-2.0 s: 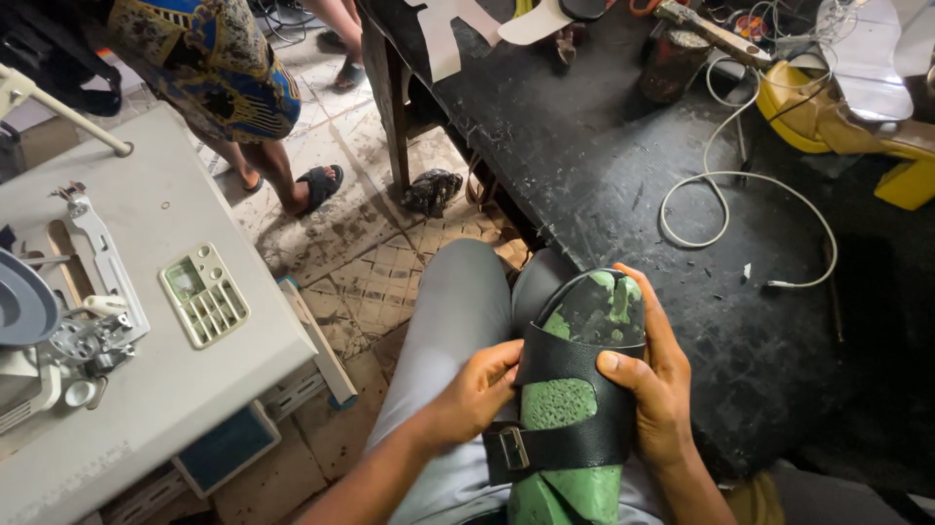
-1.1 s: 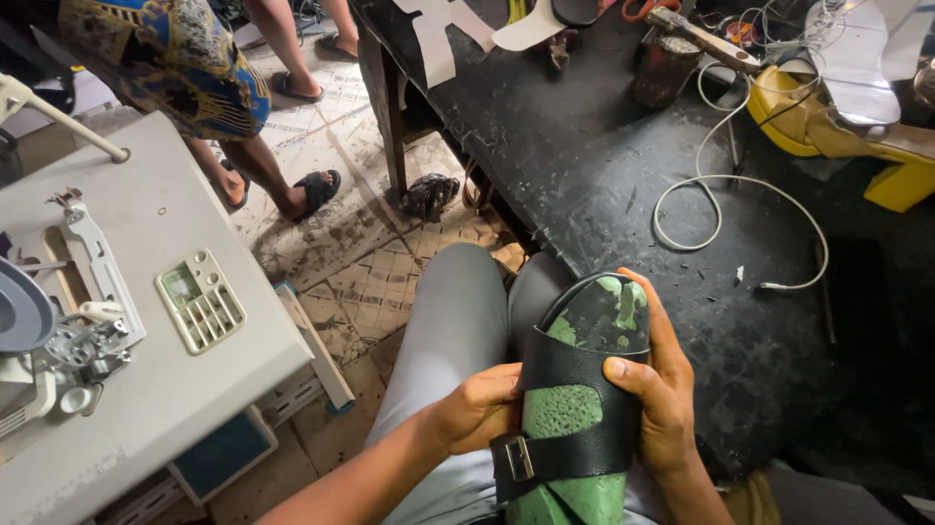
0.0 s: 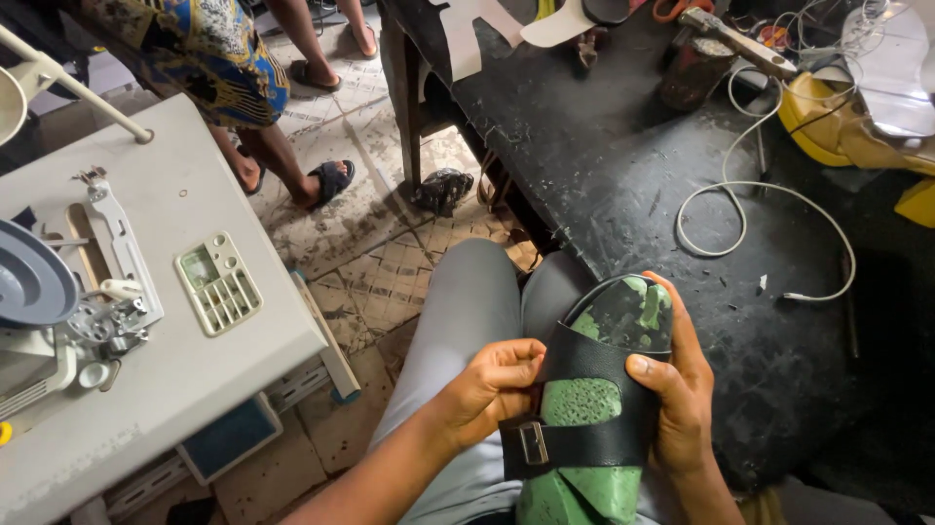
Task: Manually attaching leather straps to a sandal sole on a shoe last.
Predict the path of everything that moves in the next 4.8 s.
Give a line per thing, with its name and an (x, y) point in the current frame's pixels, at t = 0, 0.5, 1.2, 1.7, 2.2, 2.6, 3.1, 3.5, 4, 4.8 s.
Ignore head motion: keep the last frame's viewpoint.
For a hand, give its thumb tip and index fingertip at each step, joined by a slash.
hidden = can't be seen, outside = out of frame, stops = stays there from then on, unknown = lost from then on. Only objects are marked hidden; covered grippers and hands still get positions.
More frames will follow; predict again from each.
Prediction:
green shoe last with black buckled sandal: (595, 403) (588, 404) (593, 405) (592, 407) (593, 404) (591, 407) (599, 410) (604, 417) (611, 414) (615, 414)
left hand: (543, 360)/(549, 364) (533, 379)/(530, 368) (555, 397)/(568, 371) (550, 393)/(595, 358) (541, 361)/(550, 350) (563, 369)/(569, 360) (526, 410)/(544, 405) (480, 415)/(489, 416) (498, 416)/(494, 428) (500, 480)/(473, 471)
right hand: (637, 360)/(648, 278) (626, 362)/(640, 279) (635, 363)/(642, 285) (634, 365)/(643, 283) (634, 366)/(654, 281) (624, 367)/(646, 279) (646, 362)/(658, 279) (662, 371)/(669, 286) (673, 361)/(670, 280) (688, 364)/(686, 295)

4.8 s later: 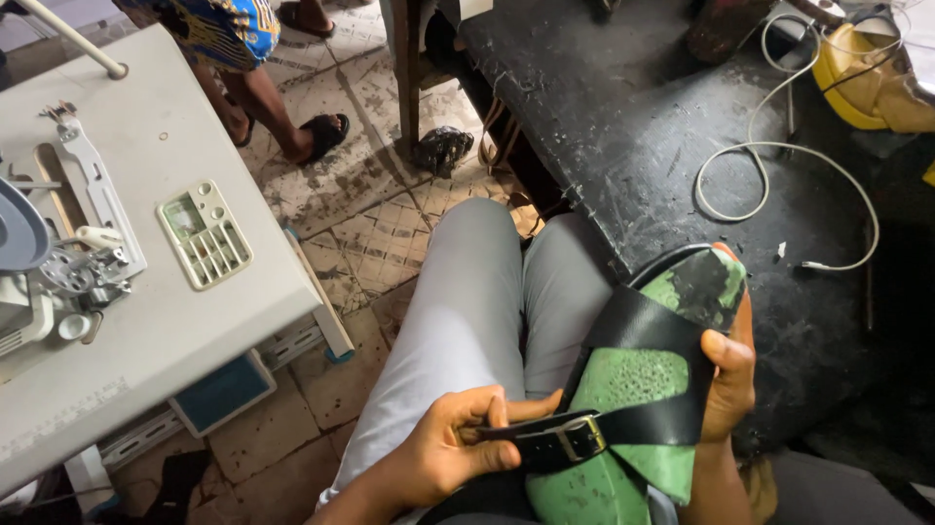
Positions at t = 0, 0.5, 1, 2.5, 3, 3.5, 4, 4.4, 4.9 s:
green shoe last with black buckled sandal: (637, 388) (641, 385) (631, 388) (625, 383) (613, 379) (613, 379) (620, 383) stops
left hand: (516, 451)/(487, 441) (516, 500)/(515, 455) (501, 356)/(500, 368) (520, 369)/(518, 376) (514, 374)/(518, 381) (513, 382)/(522, 382) (509, 375)/(510, 380) (503, 346)/(498, 360) (519, 347)/(528, 360)
right hand: (716, 339)/(715, 268) (719, 333)/(707, 265) (701, 331)/(698, 252) (681, 314)/(674, 239) (665, 304)/(669, 237) (673, 308)/(685, 230) (685, 291)/(692, 231) (689, 296)/(688, 239) (689, 296)/(679, 246)

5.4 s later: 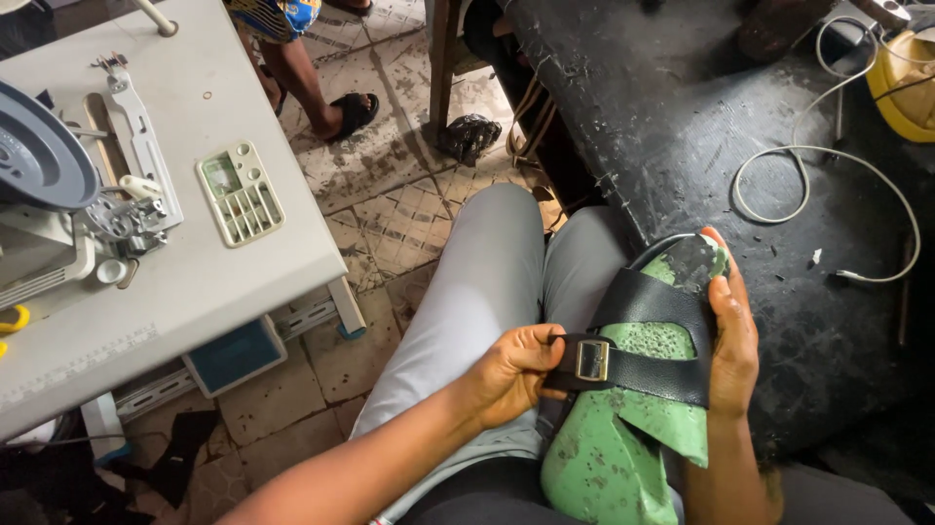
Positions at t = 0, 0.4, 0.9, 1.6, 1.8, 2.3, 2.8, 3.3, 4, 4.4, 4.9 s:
green shoe last with black buckled sandal: (637, 370) (641, 373) (645, 373) (643, 369) (644, 367) (658, 371) (661, 375) (662, 373) (650, 365) (630, 360) (621, 355)
left hand: (560, 340)/(565, 342) (560, 339)/(561, 346) (566, 339)/(561, 348) (576, 344)/(571, 354) (576, 345)/(571, 354) (560, 356)/(550, 360) (561, 346)/(554, 356) (581, 345)/(578, 353) (584, 355)/(582, 342) (538, 330)/(558, 333) (527, 335)/(562, 326)
right hand: (724, 283)/(709, 234) (728, 284)/(715, 231) (736, 284)/(718, 230) (731, 282)/(716, 226) (734, 282)/(722, 225) (760, 288)/(748, 231) (769, 292)/(749, 236) (769, 291)/(748, 232) (736, 283)/(734, 227) (707, 266)/(710, 221) (686, 258)/(685, 217)

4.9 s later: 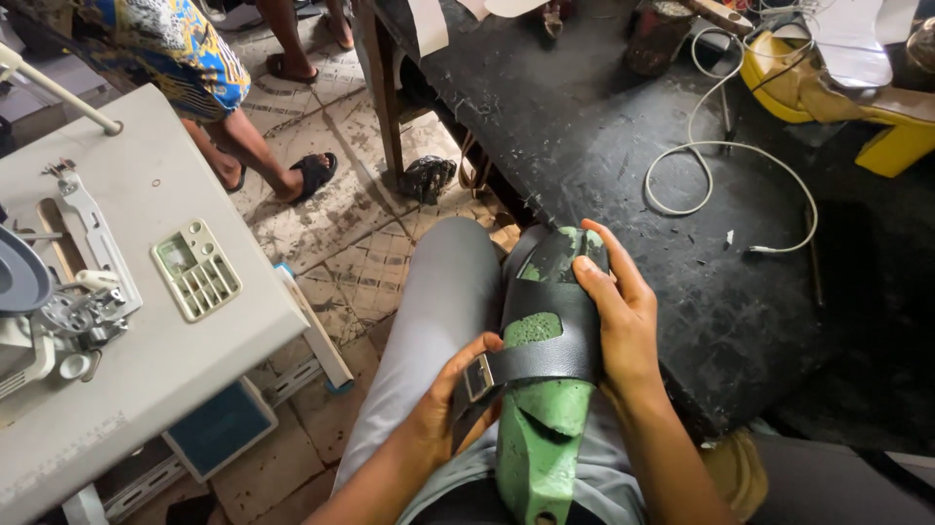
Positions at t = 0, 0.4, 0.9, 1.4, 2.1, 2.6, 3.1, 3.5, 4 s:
green shoe last with black buckled sandal: (549, 362) (544, 362) (514, 360) (505, 362) (511, 365) (524, 370) (534, 369) (536, 371) (549, 370)
left hand: (463, 358)/(501, 344) (455, 294)/(504, 243) (452, 252)/(528, 230) (449, 256)/(520, 236) (472, 248)/(536, 252) (487, 250)/(551, 275) (507, 246)/(541, 259) (509, 252)/(550, 269) (390, 296)/(482, 337)
right hand: (582, 263)/(582, 225) (582, 264)/(572, 225) (561, 270)/(543, 232) (570, 369)/(561, 340) (532, 488)/(567, 349) (544, 479)/(561, 358) (516, 422)/(530, 371) (513, 424)/(530, 362) (527, 440)/(548, 367)

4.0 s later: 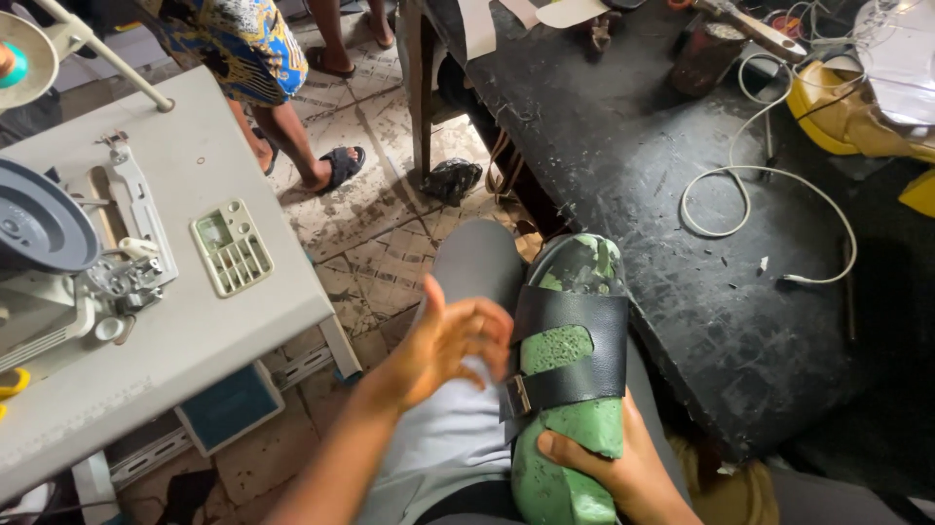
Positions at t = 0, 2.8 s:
green shoe last with black buckled sandal: (568, 373) (629, 390)
left hand: (420, 285)/(504, 334) (502, 359)/(519, 378)
right hand: (543, 439)/(566, 371) (589, 470)/(610, 395)

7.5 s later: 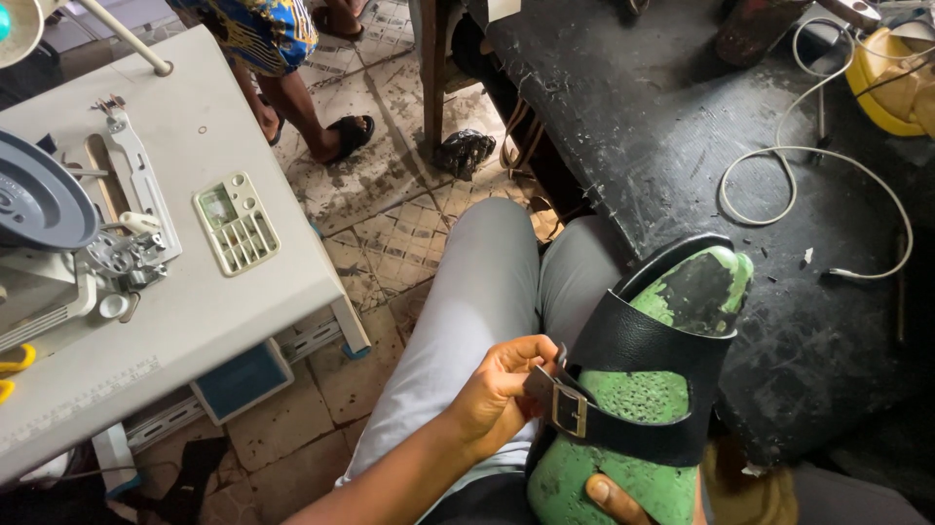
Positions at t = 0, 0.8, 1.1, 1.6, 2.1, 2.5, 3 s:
green shoe last with black buckled sandal: (643, 391) (641, 388) (639, 387) (633, 386) (626, 381) (620, 373) (618, 378)
left hand: (550, 378)/(554, 365) (557, 376)/(567, 360) (566, 384)/(586, 361) (571, 381)/(597, 365) (571, 393)/(598, 357) (555, 397)/(563, 359) (535, 398)/(554, 359)

